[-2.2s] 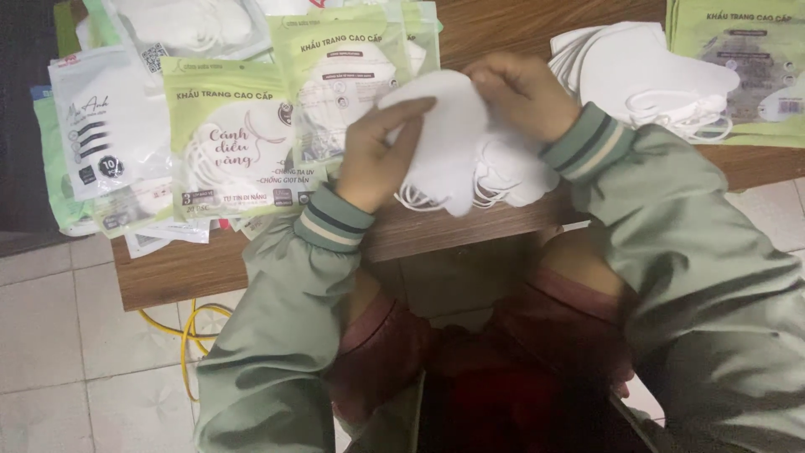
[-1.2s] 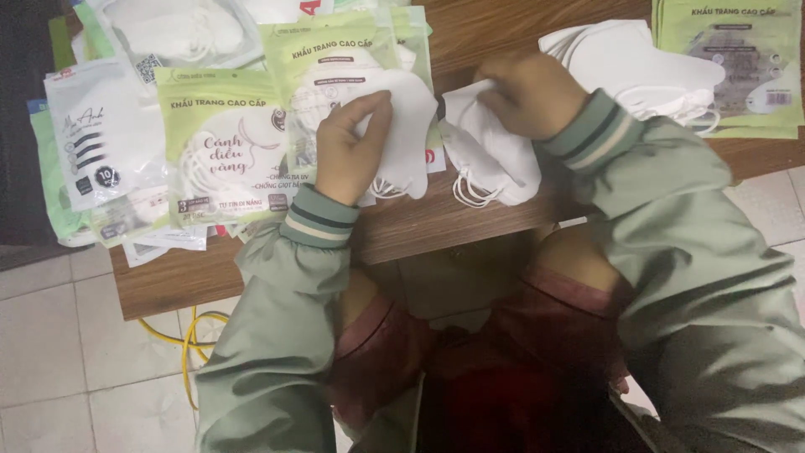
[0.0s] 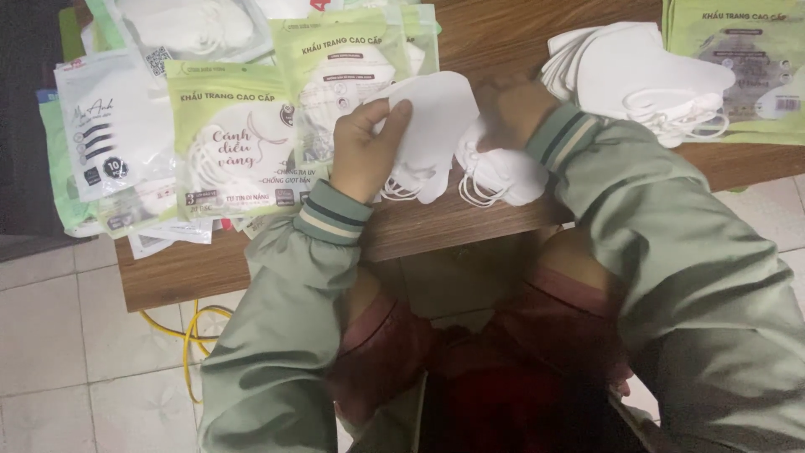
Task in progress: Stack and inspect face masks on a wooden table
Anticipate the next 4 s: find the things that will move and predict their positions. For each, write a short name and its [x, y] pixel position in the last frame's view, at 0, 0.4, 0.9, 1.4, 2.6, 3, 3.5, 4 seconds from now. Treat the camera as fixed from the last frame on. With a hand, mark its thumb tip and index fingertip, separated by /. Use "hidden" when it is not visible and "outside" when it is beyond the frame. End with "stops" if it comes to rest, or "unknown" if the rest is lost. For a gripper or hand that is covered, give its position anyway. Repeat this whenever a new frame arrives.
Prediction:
stack of white face masks: [425, 138] [421, 136] [416, 133] [414, 130] [426, 160] [413, 135] stops
white folded face mask: [506, 164] [506, 164] [497, 146] [517, 164] [461, 169] [418, 130] stops
left hand: [404, 110]/[410, 108] [400, 109]/[406, 106] [396, 107]/[400, 101] [390, 103]/[395, 97] [442, 142]/[446, 138] [401, 107]/[404, 103] stops
right hand: [485, 149]/[480, 91] [485, 151]/[469, 85] [481, 114]/[479, 93] [491, 140]/[505, 109] [464, 145]/[458, 130] [493, 111]/[489, 88] [491, 131]/[491, 101] [487, 128]/[488, 92]

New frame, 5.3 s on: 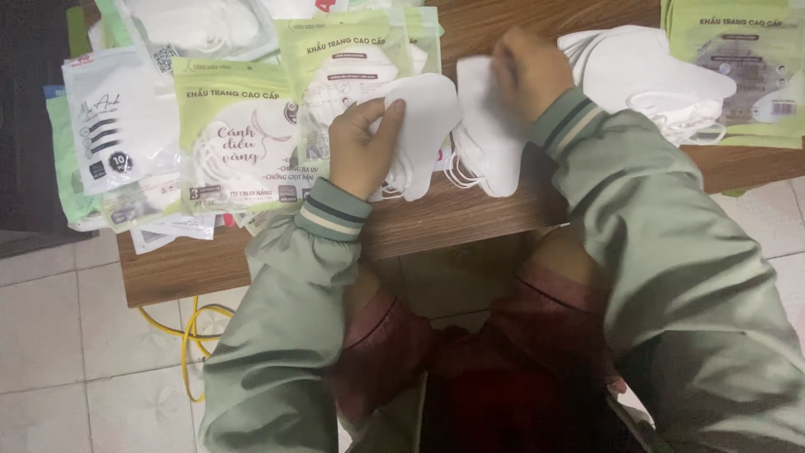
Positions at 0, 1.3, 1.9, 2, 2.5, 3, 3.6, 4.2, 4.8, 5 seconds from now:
white folded face mask: [491, 116] [566, 49] [459, 145] [459, 147] [430, 132] [433, 134] [432, 134] [430, 132] [421, 131] [423, 129]
white folded face mask: hidden [499, 164] [499, 164] [499, 164] [499, 164] [499, 164] [499, 164] [491, 125] [496, 57] [508, 65]
left hand: [398, 107]/[399, 104] [387, 103]/[389, 99] [411, 111]/[417, 120] [413, 114]/[419, 117] [401, 110]/[403, 105] [402, 113]/[405, 108] [402, 113]/[406, 110] [400, 110]/[404, 108] [393, 108]/[395, 105] [391, 106]/[393, 104]
right hand: [508, 63]/[503, 62] outside [466, 87]/[466, 81] [461, 88]/[464, 82] [492, 95]/[489, 68] [489, 127]/[489, 77] [483, 120]/[487, 107] [487, 100]/[483, 77] [543, 2]/outside outside

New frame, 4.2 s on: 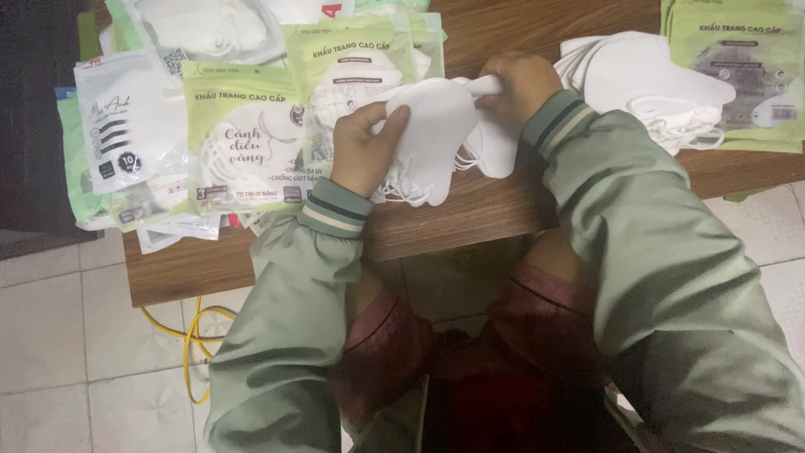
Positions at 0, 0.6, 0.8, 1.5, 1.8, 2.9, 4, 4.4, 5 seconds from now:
stack of white face masks: [426, 140] [416, 138] [419, 137] [418, 137] [410, 145] [419, 134] [418, 142] [416, 146] [431, 161]
white folded face mask: [491, 126] [494, 59] [505, 66] [533, 47] [470, 125] [420, 126] [417, 136] [419, 138] hidden
white folded face mask: hidden [494, 152] [494, 152] [494, 152] [494, 152] [494, 152] [491, 63] [496, 142] [459, 159]
left hand: [402, 112]/[406, 110] [395, 111]/[396, 107] [392, 109]/[395, 107] [393, 107]/[398, 109] [400, 111]/[406, 108] [397, 111]/[401, 105] [398, 118]/[400, 114] [399, 119]/[403, 117] [418, 114]/[426, 121]
right hand: [488, 103]/[484, 80] [543, 7]/outside [561, 0]/outside [534, 9]/[533, 11] [467, 73]/[468, 71] [479, 129]/[482, 75] [506, 46]/[510, 20] [504, 86]/[492, 72] [457, 123]/[460, 114]

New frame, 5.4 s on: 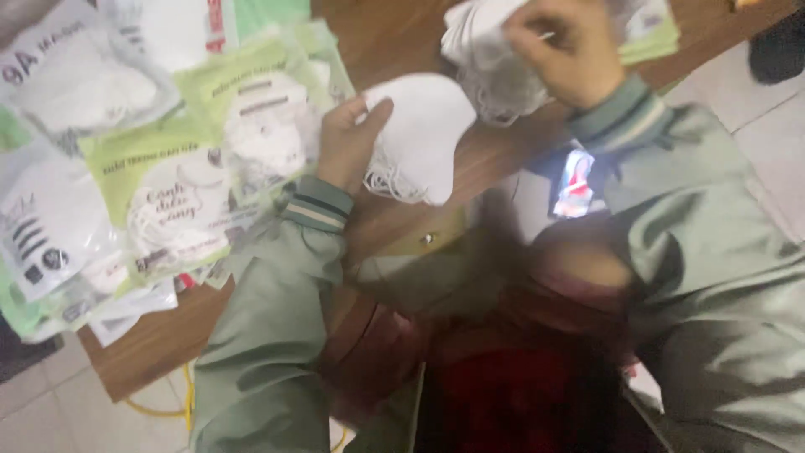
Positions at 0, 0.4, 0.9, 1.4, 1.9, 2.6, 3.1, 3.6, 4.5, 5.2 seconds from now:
stack of white face masks: [416, 136] [468, 99] [456, 64] [400, 74] [394, 88] stops
second stack of white face masks: [497, 53] [497, 53] [525, 13] outside [401, 61] [331, 106] [334, 110] [330, 113] [350, 129] [346, 119]
white folded face mask: [423, 131] [465, 101] [448, 74] [406, 78] hidden hidden hidden hidden hidden hidden
white folded face mask: hidden hidden hidden hidden hidden [426, 118] [426, 118] [425, 113] [395, 137] [368, 128]
left hand: [382, 105]/[384, 98] [412, 93]/[411, 91] [392, 82]/[385, 79] [365, 91]/[343, 58] [363, 80]/[371, 69] [286, 110]/[291, 100] [296, 111]/[306, 100] [299, 112]/[302, 102] [334, 112]/[344, 109] [325, 113]/[334, 110]
right hand: [505, 34]/[502, 27] [518, 17]/outside [481, 44]/outside outside [436, 46]/[442, 31] [424, 119]/[424, 59] [428, 100]/[422, 65] [439, 68]/[429, 59] [402, 77]/[400, 75] [411, 74]/[410, 61]

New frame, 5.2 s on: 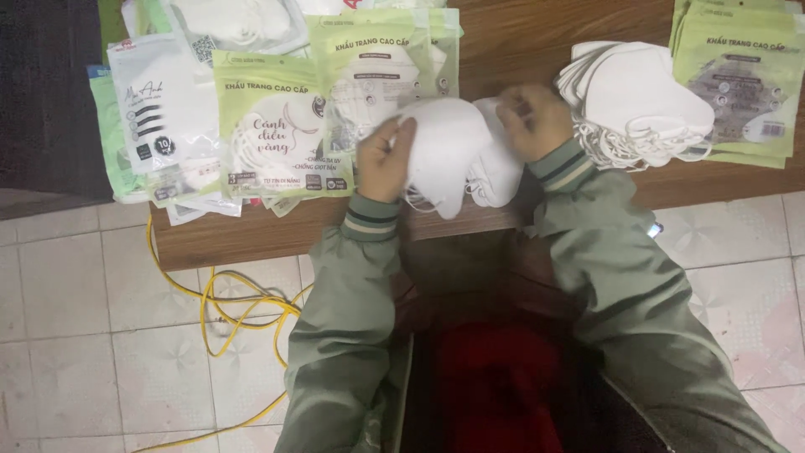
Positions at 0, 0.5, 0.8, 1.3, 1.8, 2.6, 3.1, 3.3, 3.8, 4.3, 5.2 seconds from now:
second stack of white face masks: [440, 154] [422, 145] [424, 147] [424, 149] [424, 152] [443, 169] [414, 137] [417, 140] stops
white folded face mask: [445, 151] [427, 141] [428, 143] [428, 145] [426, 144] hidden hidden hidden hidden hidden hidden
white folded face mask: [498, 156] [498, 156] [498, 156] [500, 145] [485, 164] [458, 167] [417, 134] [420, 136] stops
left hand: [413, 124]/[421, 123] [377, 116]/[387, 111] [384, 120]/[390, 112] [384, 122]/[390, 114] [406, 122]/[410, 115] [431, 136]/[434, 130] [374, 115]/[381, 109] [379, 116]/[383, 111] [382, 116]/[389, 112] [380, 118]/[387, 114] [378, 118]/[383, 114]
right hand: [501, 111]/[504, 98] [491, 147]/[510, 87] [495, 151]/[504, 81] [518, 111]/[520, 96] [493, 124]/[498, 118] [467, 128]/[472, 128] [492, 138]/[508, 101] [489, 140]/[509, 100] [491, 138]/[504, 117] [491, 137]/[507, 103] [497, 127]/[500, 116]

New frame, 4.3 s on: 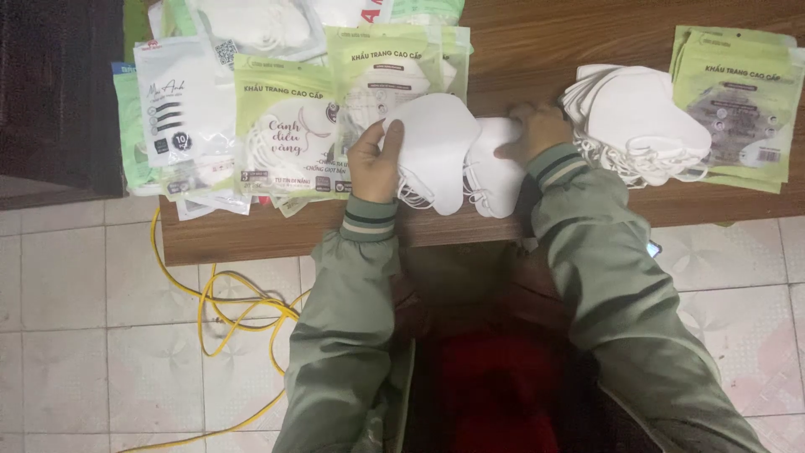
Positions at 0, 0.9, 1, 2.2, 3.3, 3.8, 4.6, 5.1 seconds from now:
second stack of white face masks: [431, 152] [428, 153] [428, 152] [441, 172] [443, 166] [445, 166] [438, 160] [436, 161]
white folded face mask: [497, 164] [494, 163] [494, 162] [465, 174] [447, 162] [449, 163] [442, 157] [440, 157]
white folded face mask: hidden hidden hidden hidden [500, 166] [500, 166] [510, 148] [515, 132]
left hand: [395, 125]/[402, 122] [392, 125]/[398, 121] [393, 124]/[397, 120] [431, 138]/[436, 135] [418, 138]/[417, 114] [425, 148]/[430, 132] [417, 143]/[421, 127] [417, 148]/[421, 133]
right hand: [500, 149]/[516, 117] [505, 139]/[509, 129] [504, 139]/[508, 127] [479, 133]/[481, 130] [505, 150]/[519, 130] [504, 149]/[518, 130] [522, 124]/[531, 101] [543, 100]/[544, 93]

